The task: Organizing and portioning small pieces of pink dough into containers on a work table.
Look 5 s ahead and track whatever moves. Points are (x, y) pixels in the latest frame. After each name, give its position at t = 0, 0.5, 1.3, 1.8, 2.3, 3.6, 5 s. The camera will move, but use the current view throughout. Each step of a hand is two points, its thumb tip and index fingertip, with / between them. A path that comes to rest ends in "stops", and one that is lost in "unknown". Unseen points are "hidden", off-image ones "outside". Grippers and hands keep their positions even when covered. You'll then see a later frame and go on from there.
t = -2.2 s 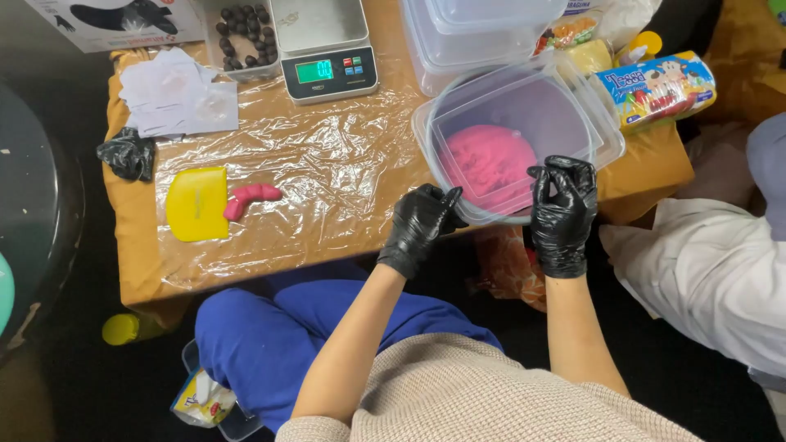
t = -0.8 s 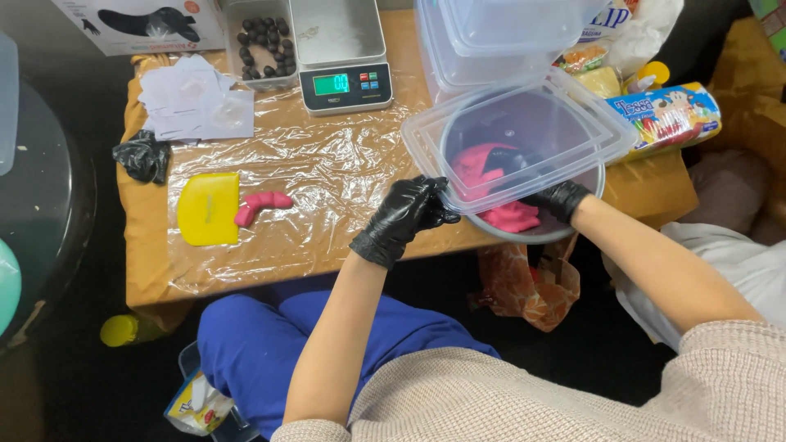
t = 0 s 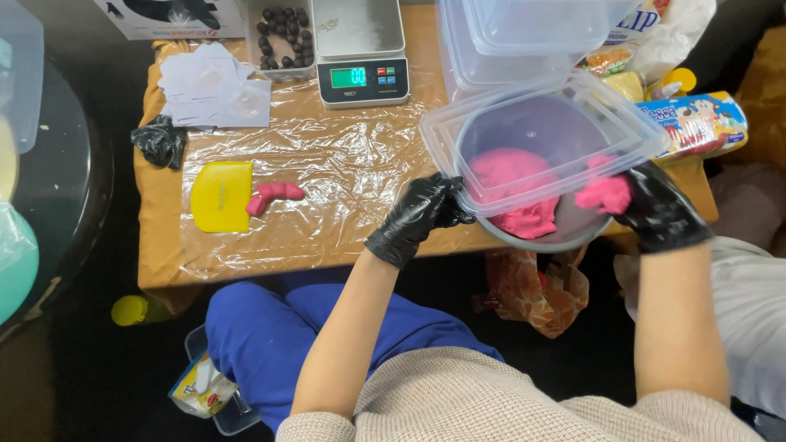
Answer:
lump of pink dough: (603, 189) hidden hidden (292, 207) (371, 177) (370, 207) (363, 208)
small curved strip of pink dough: (274, 193) (274, 193) (270, 211) hidden hidden hidden hidden
left hand: (462, 179)/(463, 191) (466, 195)/(461, 215) (321, 246)/(320, 241) (317, 246)/(317, 239) (314, 249)/(325, 245) (312, 246)/(324, 240) (324, 224)/(330, 211)

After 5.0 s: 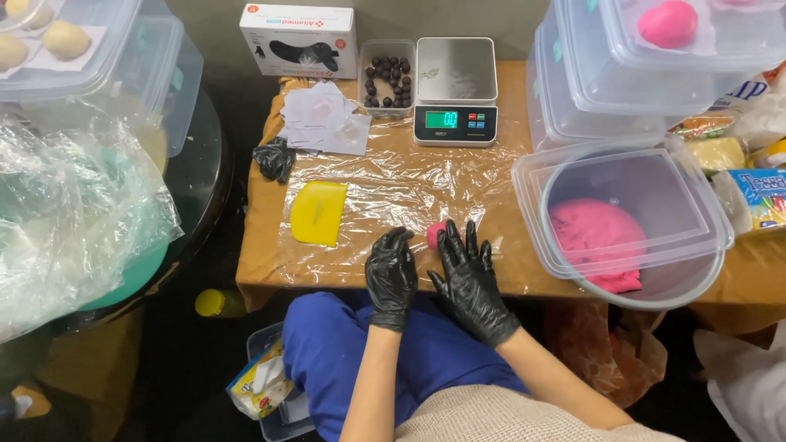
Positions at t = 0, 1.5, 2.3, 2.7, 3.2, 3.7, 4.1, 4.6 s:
lump of pink dough: (440, 236) (451, 181) (460, 202) (464, 213) (430, 223) (440, 207) (448, 194) (448, 213)
left hand: (404, 245)/(411, 235) (413, 234)/(409, 213) stops
right hand: (429, 270)/(441, 233) (427, 183)/(459, 156) (410, 191)/(441, 165) (440, 232)/(477, 201) (405, 262)/(426, 221) (389, 235)/(412, 197) (420, 198)/(458, 173) (425, 230)/(452, 199)

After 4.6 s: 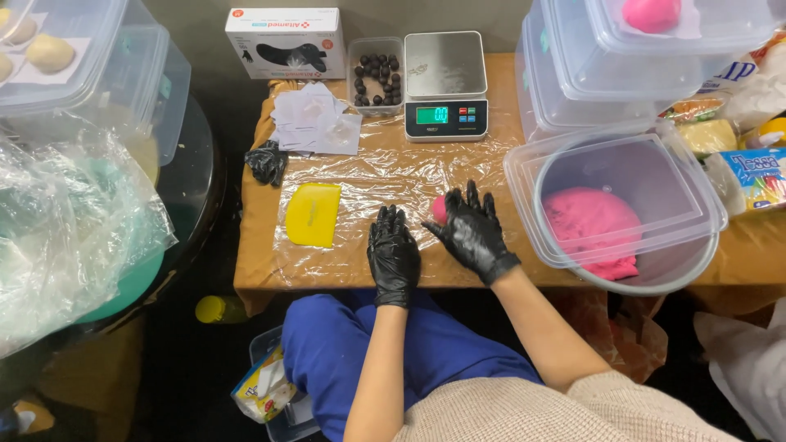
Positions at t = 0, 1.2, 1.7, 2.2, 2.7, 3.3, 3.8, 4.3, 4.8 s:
lump of pink dough: (443, 209) (446, 213) (438, 221) (440, 222) (428, 219) hidden hidden (456, 203) (447, 222)
right hand: (421, 226)/(446, 194) (427, 241)/(450, 202) (417, 260)/(438, 215) (399, 258)/(412, 216) (424, 200)/(423, 172) (400, 192)/(420, 170) (420, 183)/(445, 164) (436, 201)/(466, 177) (429, 227)/(448, 196)

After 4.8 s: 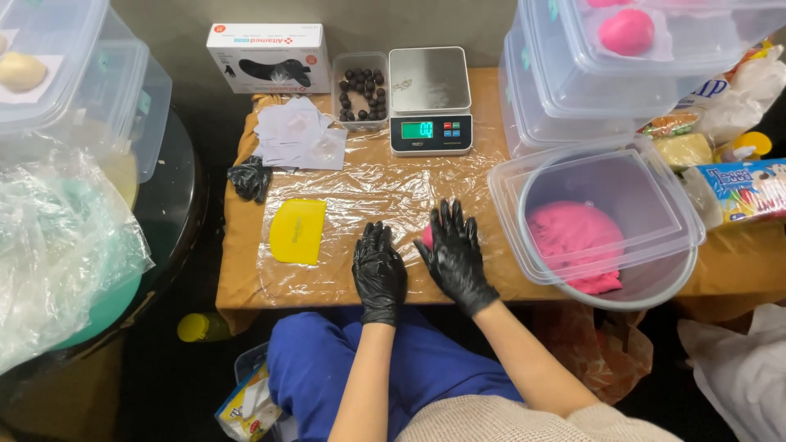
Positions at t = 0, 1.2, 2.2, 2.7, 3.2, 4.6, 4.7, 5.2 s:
lump of pink dough: (431, 237) hidden (448, 220) (446, 235) (429, 242) (440, 223) (426, 217) (439, 214)
right hand: (413, 242)/(431, 211) (401, 217)/(419, 189) (425, 223)/(454, 194) (430, 258)/(449, 222) (411, 274)/(422, 236) (419, 236)/(448, 203) (402, 227)/(428, 196) (416, 225)/(446, 194)

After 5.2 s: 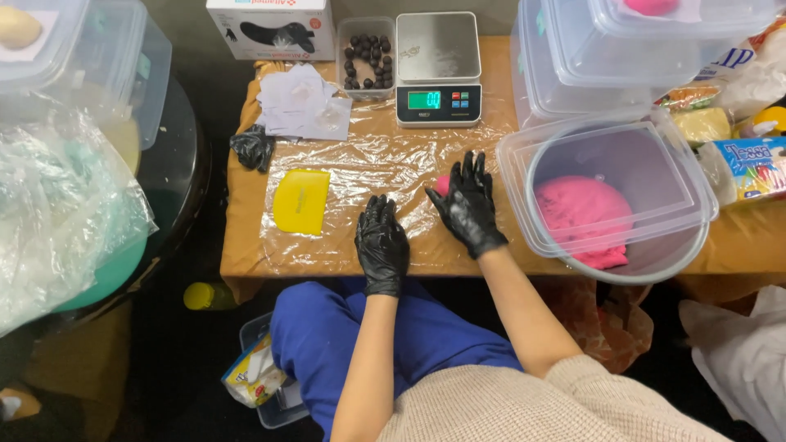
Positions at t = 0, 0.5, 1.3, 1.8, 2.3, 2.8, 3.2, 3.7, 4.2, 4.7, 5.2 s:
lump of pink dough: (446, 187) (447, 196) (438, 204) (432, 210) (427, 232) (415, 230) (422, 221) (430, 210) (438, 199) (445, 202) (433, 222)
right hand: (422, 196)/(454, 166) (431, 210)/(455, 179) (393, 221)/(421, 182) (449, 213)/(449, 191) (425, 238)/(424, 215) (407, 231)/(406, 211) (399, 206)/(401, 183) (408, 185)/(425, 158) (430, 183)/(450, 159) (427, 200)/(453, 176) (424, 241)/(435, 204)

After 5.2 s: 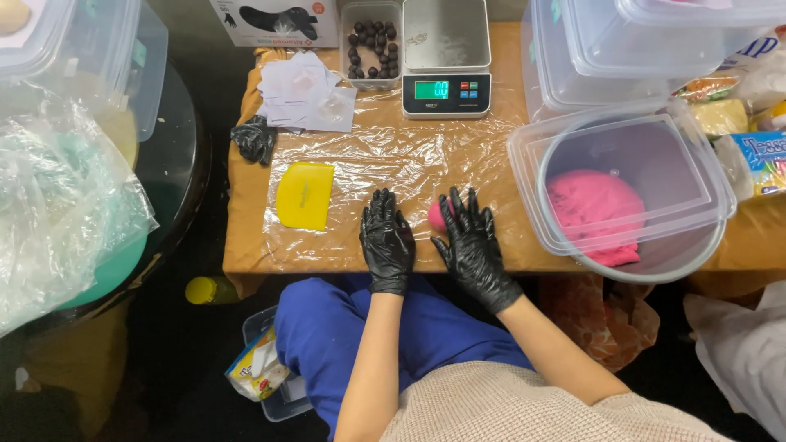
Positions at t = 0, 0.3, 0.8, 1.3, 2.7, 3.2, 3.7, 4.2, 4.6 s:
lump of pink dough: (441, 215) (424, 186) (437, 214) hidden hidden hidden (420, 189) (444, 187) (426, 204)
right hand: (432, 234)/(443, 195) (402, 185)/(433, 149) (426, 222)/(433, 186) (410, 217)/(414, 188) (410, 221)/(407, 192) (407, 224)/(401, 197) (414, 167)/(405, 143) (423, 189)/(448, 157) (418, 219)/(420, 187)

